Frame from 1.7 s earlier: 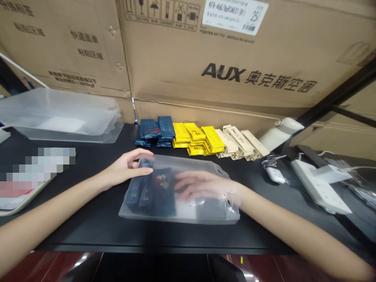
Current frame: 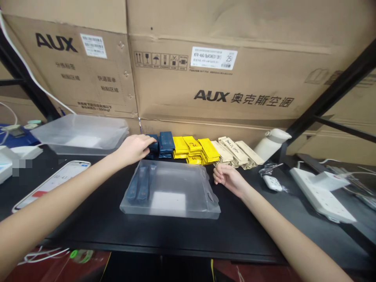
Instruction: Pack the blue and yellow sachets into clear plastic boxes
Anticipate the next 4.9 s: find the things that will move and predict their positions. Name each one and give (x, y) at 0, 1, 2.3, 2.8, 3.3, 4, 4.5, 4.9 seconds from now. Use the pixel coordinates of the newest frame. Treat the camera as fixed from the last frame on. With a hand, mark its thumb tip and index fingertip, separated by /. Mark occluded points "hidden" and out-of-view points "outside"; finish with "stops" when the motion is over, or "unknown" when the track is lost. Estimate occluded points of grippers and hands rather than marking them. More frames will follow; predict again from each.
dark blue sachet: (152, 142) (225, 183) (223, 180) (218, 179) (221, 175) (220, 174) (203, 194) (202, 194)
left hand: (147, 147)/(155, 143) (148, 170)/(151, 158) (149, 173)/(150, 162) stops
right hand: (215, 170)/(222, 174) (225, 174)/(221, 170) (216, 171)/(218, 170) (213, 172)/(215, 172) (216, 168)/(215, 167) (216, 166)/(225, 168) (208, 188)/(214, 190) (205, 186)/(215, 189)

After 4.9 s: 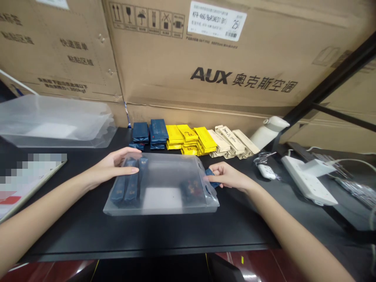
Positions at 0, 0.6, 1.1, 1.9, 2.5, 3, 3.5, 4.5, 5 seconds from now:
clear plastic box: (162, 185) (162, 185) (161, 185) (162, 185) (162, 185) (164, 188) (167, 188) (176, 193) (181, 200)
dark blue sachet: (200, 186) (198, 190) (196, 189) (188, 192) (180, 193) (171, 188) (170, 190) (177, 200) (172, 203)
left hand: (139, 169)/(142, 154) (139, 169)/(141, 154) (139, 169)/(140, 154) (139, 168)/(141, 154) (140, 169)/(141, 154) (140, 170)/(142, 156) (143, 171)/(144, 157) (149, 176)/(150, 161) (150, 181)/(153, 165)
right hand: (202, 179)/(213, 181) (205, 182)/(206, 178) (207, 179)/(215, 179) (206, 178)/(200, 183) (210, 188)/(198, 183) (216, 198)/(195, 179) (196, 177)/(183, 180) (188, 207)/(193, 192) (188, 193)/(190, 195)

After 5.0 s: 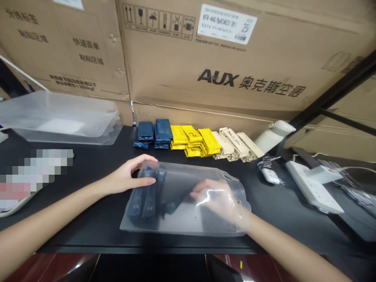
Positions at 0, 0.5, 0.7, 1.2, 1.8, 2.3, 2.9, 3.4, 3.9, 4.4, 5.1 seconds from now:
clear plastic box: (184, 200) (185, 205) (184, 204) (169, 175) (171, 179) (171, 179) (171, 179) (171, 179) (167, 177) stops
dark blue sachet: (175, 202) (158, 197) (158, 196) (150, 171) stops
dark blue sachet: (146, 129) (146, 129) (146, 129) (146, 129) (146, 129) (137, 110) (206, 159) (229, 162) (225, 176) (217, 175) (203, 178)
left hand: (154, 180)/(157, 164) (156, 182)/(159, 165) (155, 180)/(159, 163) (138, 147)/(137, 145) (145, 142)/(147, 138) (145, 119)/(147, 103) (197, 162)/(197, 147) (144, 149)/(141, 144) (149, 156)/(145, 147) stops
right hand: (192, 194)/(194, 196) (182, 230)/(166, 201) (183, 225)/(164, 211) (212, 175)/(217, 177) (221, 171)/(226, 171) (220, 166)/(223, 167) (210, 170)/(209, 155) (240, 142)/(235, 153) (219, 154)/(219, 166) (217, 168)/(217, 168) (211, 182)/(204, 172)

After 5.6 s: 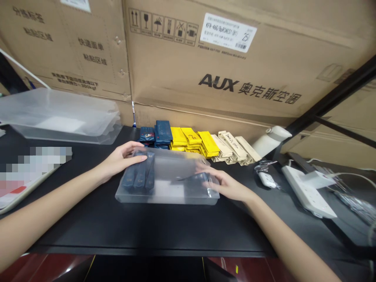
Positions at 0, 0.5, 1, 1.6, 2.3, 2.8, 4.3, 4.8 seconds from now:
clear plastic box: (167, 177) (174, 184) (188, 207) (191, 207) (174, 181) stops
dark blue sachet: (193, 184) (183, 190) (182, 201) (173, 201) (157, 175) stops
left hand: (149, 156)/(145, 148) (153, 161)/(150, 153) (157, 191)/(165, 165) (160, 193)/(167, 165) (148, 167)/(151, 150) (139, 139)/(143, 135) (132, 135)/(135, 137) (129, 137)/(129, 145)
right hand: (204, 185)/(195, 174) (197, 198)/(190, 184) (188, 202)/(182, 180) (185, 205)/(186, 200) (207, 166)/(205, 169) (210, 162)/(209, 164) stops

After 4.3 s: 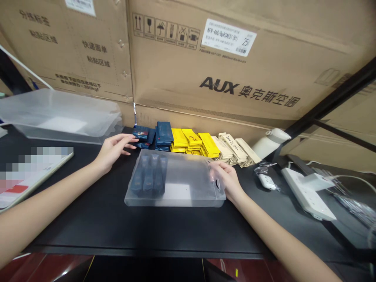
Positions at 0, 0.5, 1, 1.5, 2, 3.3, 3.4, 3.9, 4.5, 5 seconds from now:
dark blue sachet: (141, 133) (151, 136) (178, 174) (183, 192) (186, 192) (226, 174) (225, 174) (218, 186) (190, 186) (193, 189)
left hand: (134, 136)/(136, 138) (131, 138)/(131, 146) (157, 178)/(150, 179) (163, 185)/(163, 186) (163, 186)/(164, 185) (152, 168)/(150, 151) (152, 168)/(150, 152) (153, 168)/(153, 153) stops
right hand: (210, 164)/(209, 167) (211, 164)/(209, 166) (223, 161)/(221, 165) (207, 188)/(201, 167) (199, 196)/(198, 176) (222, 164)/(223, 162) (222, 164)/(223, 163) (217, 177)/(221, 177) (204, 182)/(206, 182) (213, 184)/(204, 178)

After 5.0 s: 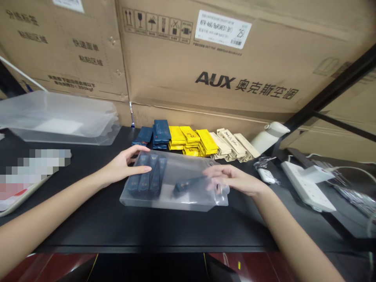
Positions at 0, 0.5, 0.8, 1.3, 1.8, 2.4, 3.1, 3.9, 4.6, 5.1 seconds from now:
clear plastic box: (173, 182) (174, 184) (175, 183) (178, 187) (188, 199) (170, 176) stops
dark blue sachet: (192, 186) (190, 194) (184, 195) (178, 191) (172, 194) (161, 172) (161, 172) (161, 172) hidden hidden
dark blue sachet: (144, 135) (144, 135) (144, 135) (144, 135) (144, 135) (144, 135) (144, 135) (121, 126) (179, 180) (178, 182)
left hand: (152, 167)/(151, 153) (151, 168)/(151, 153) (151, 168)/(151, 153) (153, 170)/(153, 156) (160, 178)/(161, 163) (138, 146)/(139, 143) (136, 152)/(141, 142) (103, 123)/(97, 115) (158, 177)/(163, 169) (158, 180)/(160, 178)
right hand: (212, 180)/(202, 174) (213, 185)/(199, 176) (208, 190)/(193, 173) (197, 192)/(190, 181) (187, 215)/(178, 198) (199, 174)/(196, 175) (197, 174)/(195, 175) (210, 174)/(213, 178) (197, 198)/(196, 163) (194, 208)/(189, 176)

